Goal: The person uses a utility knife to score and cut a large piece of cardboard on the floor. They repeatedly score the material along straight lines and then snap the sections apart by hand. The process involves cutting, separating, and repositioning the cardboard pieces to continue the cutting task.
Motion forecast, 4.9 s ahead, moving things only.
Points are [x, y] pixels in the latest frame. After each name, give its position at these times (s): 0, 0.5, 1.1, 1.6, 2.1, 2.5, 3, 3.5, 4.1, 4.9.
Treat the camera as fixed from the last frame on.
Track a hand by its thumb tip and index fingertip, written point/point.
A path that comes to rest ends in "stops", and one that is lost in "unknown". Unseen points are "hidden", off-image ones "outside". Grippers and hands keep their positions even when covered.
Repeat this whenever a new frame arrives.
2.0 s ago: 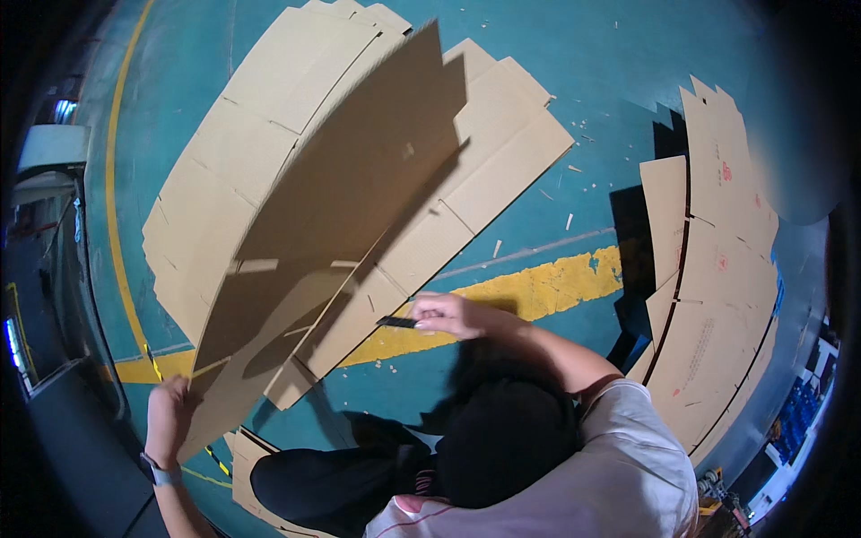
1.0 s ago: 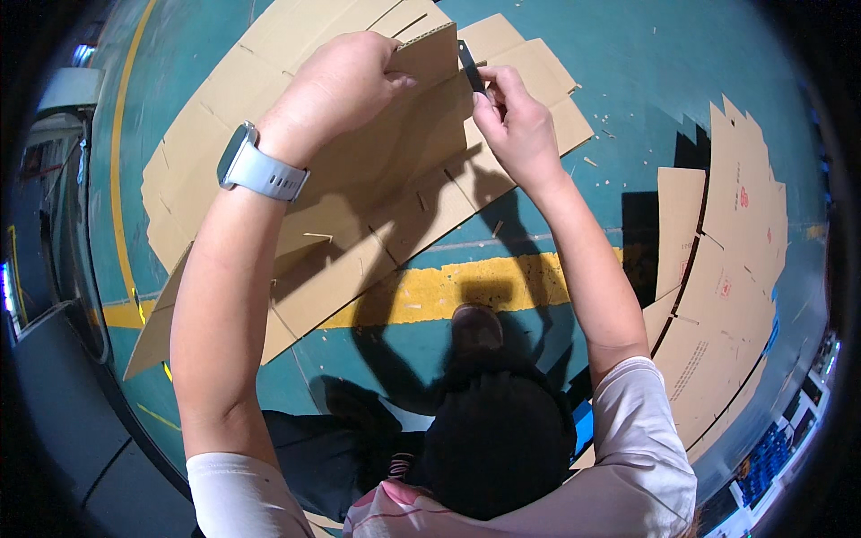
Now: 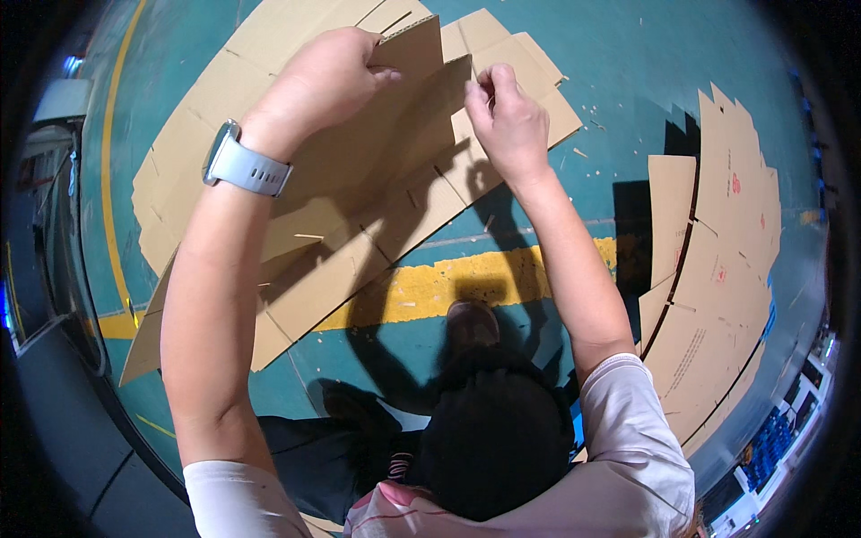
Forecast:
large slotted cardboard sheets: [336, 175] [345, 171] [358, 180] [361, 176] [363, 171] [364, 173] [359, 175] stops
flat metal knife blade: [474, 78] [464, 85] [471, 94] [503, 71] [490, 68] [491, 72] [485, 82] [479, 91] [481, 68] [464, 98]
left hand: [392, 74]/[373, 61] [407, 73]/[382, 60] [444, 63]/[423, 67] [435, 65]/[406, 51] [433, 65]/[400, 55] [434, 65]/[404, 53] [435, 66]/[407, 52] [439, 64]/[413, 55] [435, 66]/[419, 64] [434, 66]/[417, 64]
right hand: [469, 90]/[488, 84] [461, 94]/[471, 87] [473, 116]/[481, 110] [503, 79]/[502, 80] [492, 71]/[492, 74] [491, 74]/[491, 78] [484, 84]/[484, 88] [476, 96]/[477, 100] [479, 78]/[476, 84] [460, 104]/[459, 110]

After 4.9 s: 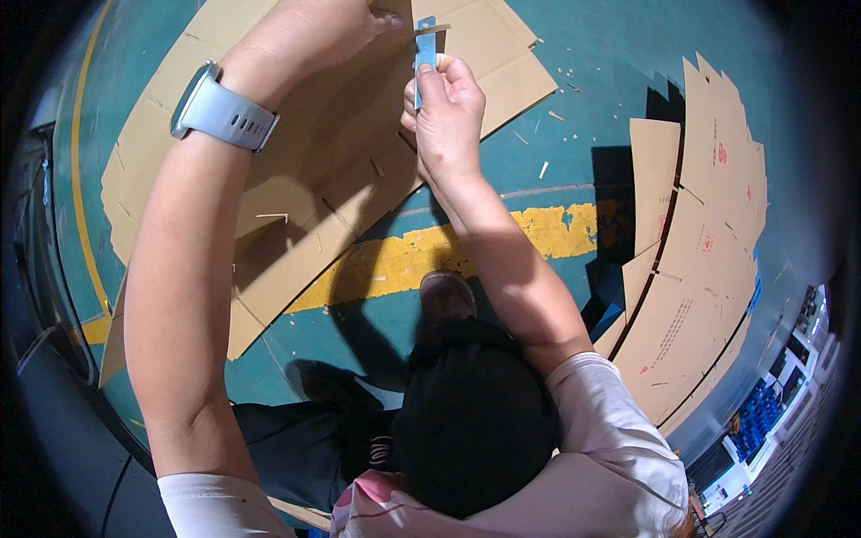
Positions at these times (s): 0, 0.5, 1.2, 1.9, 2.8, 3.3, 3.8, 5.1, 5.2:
large slotted cardboard sheets: [312, 151] [312, 151] [311, 155] [280, 163] [246, 177] [252, 195] [253, 217] [263, 222] [265, 220]
flat metal knife blade: [425, 56] [444, 78] [434, 57] [449, 39] [547, 96] [309, 148] [311, 146] [324, 143] [325, 144]
left hand: [389, 23]/[372, 22] [388, 24]/[358, 21] [394, 18]/[385, 22] [208, 160]/[175, 168] [163, 220]/[153, 222] [272, 98]/[254, 93] [260, 109]/[258, 121] stops
right hand: [421, 63]/[420, 69] [436, 94]/[437, 99] [434, 77]/[447, 75] [448, 47]/[452, 46] [545, 104]/[545, 107] [331, 179]/[326, 157] [313, 158]/[319, 150] [337, 166]/[338, 155] [338, 168]/[340, 157]

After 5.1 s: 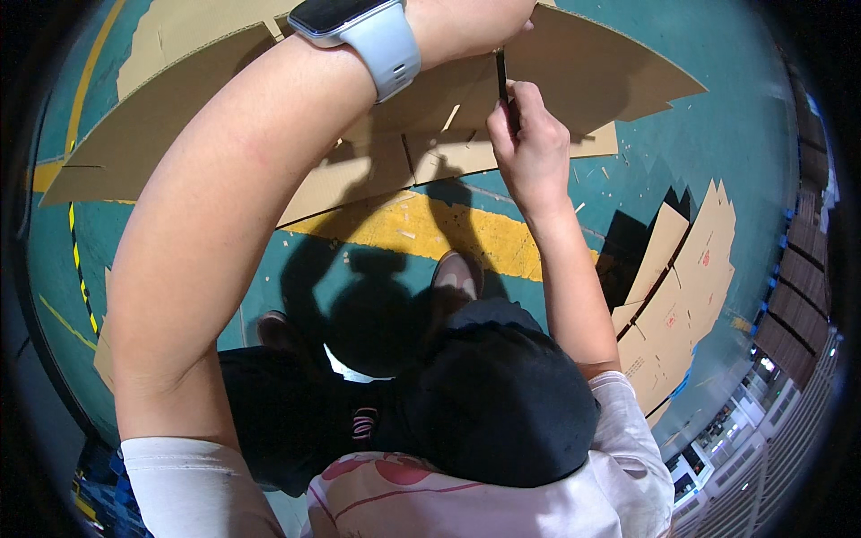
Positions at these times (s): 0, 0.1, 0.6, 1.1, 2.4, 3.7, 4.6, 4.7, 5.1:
large slotted cardboard sheets: [410, 105] [412, 105] [389, 73] [376, 94] [382, 104] [335, 113] [297, 137] [299, 137] [303, 132]
flat metal knife blade: [503, 83] [503, 85] [495, 155] [468, 73] [472, 72] [354, 121] [352, 109] [355, 114] [364, 110]
left hand: [517, 22]/[494, 21] [517, 19]/[495, 21] [331, 19]/[307, 6] [475, 1]/[449, 6] [480, 8]/[450, 12] [454, 15]/[424, 6] [364, 48]/[340, 46] [364, 49]/[341, 47] [358, 43]/[332, 43]
right hand: [498, 108]/[508, 101] [499, 110]/[509, 104] [497, 182]/[504, 176] [466, 111]/[478, 99] [466, 87]/[481, 80] [385, 158]/[382, 144] [356, 137]/[368, 127] [362, 146]/[372, 137] [374, 146]/[383, 135]

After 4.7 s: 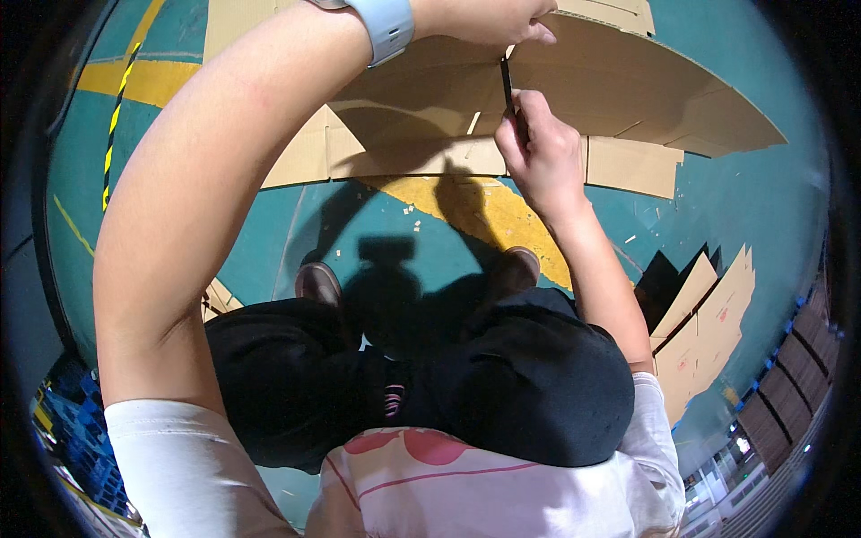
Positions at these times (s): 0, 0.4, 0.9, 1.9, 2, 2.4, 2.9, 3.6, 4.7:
large slotted cardboard sheets: [451, 87] [456, 85] [453, 92] [471, 87] [472, 89] [472, 84] [471, 89] [500, 120] [581, 104]
flat metal knife blade: [509, 89] [520, 88] [518, 88] [498, 164] stops
left hand: [544, 39]/[519, 28] [540, 31]/[510, 20] [543, 35]/[513, 21] [543, 42]/[514, 45] [541, 44]/[513, 47] [550, 50]/[511, 40] [569, 69]/[532, 55] [591, 86]/[541, 79] [635, 81]/[589, 73]
right hand: [503, 119]/[517, 114] [516, 122]/[530, 116] [510, 108]/[528, 105] [493, 99]/[500, 91] [495, 98]/[502, 93] [497, 96]/[497, 92] [500, 81]/[488, 93] [497, 76]/[485, 91] [570, 96]/[576, 98]

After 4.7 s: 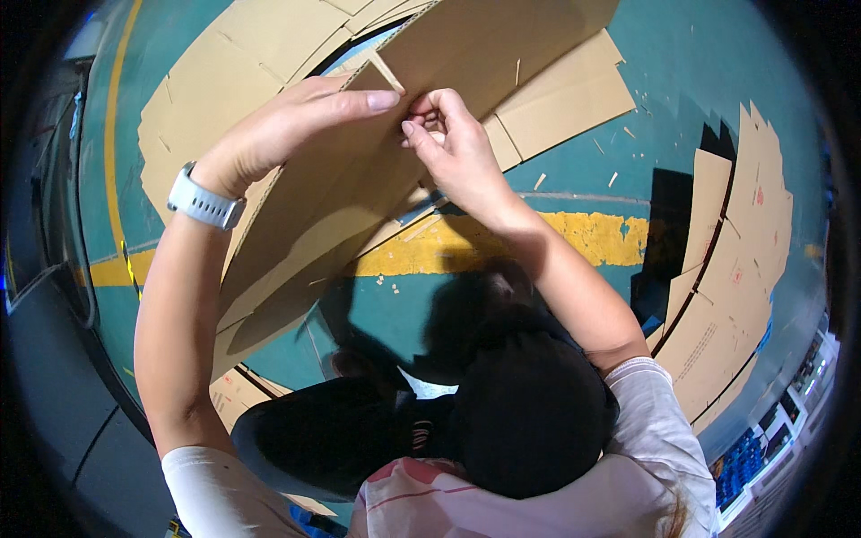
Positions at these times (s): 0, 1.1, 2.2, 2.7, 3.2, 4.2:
large slotted cardboard sheets: [377, 161] [389, 161] [400, 101] [391, 104] [419, 113] [372, 110]
left hand: [388, 100]/[387, 100] [403, 110]/[404, 80] [429, 8]/[418, 20] [429, 11]/[425, 16] [420, 62]/[437, 20] [232, 181]/[237, 166]
right hand: [404, 125]/[417, 116] [407, 119]/[413, 124] [428, 45]/[446, 30] [431, 22]/[435, 38] [446, 31]/[449, 34] [441, 163]/[442, 175]

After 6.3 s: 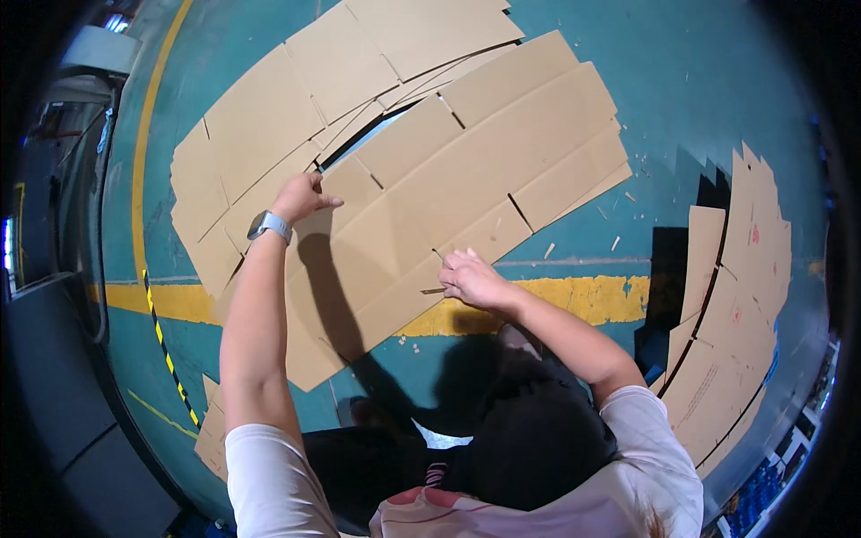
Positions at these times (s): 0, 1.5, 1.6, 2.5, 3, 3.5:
large slotted cardboard sheets: [410, 208] [471, 169] [469, 170] [460, 184] [467, 187] [466, 189]
flat metal knife blade: [437, 291] [612, 173] [610, 174] [591, 113] [588, 119] [598, 106]
left hand: [338, 204]/[316, 197] [397, 208]/[403, 149] [391, 202]/[399, 149] [503, 112]/[474, 97] [511, 110]/[484, 92] [511, 116]/[490, 101]
right hand: [447, 292]/[452, 285] [600, 167]/[596, 176] [600, 169]/[596, 178] [577, 128]/[582, 125] [576, 136]/[583, 137] [585, 125]/[594, 124]

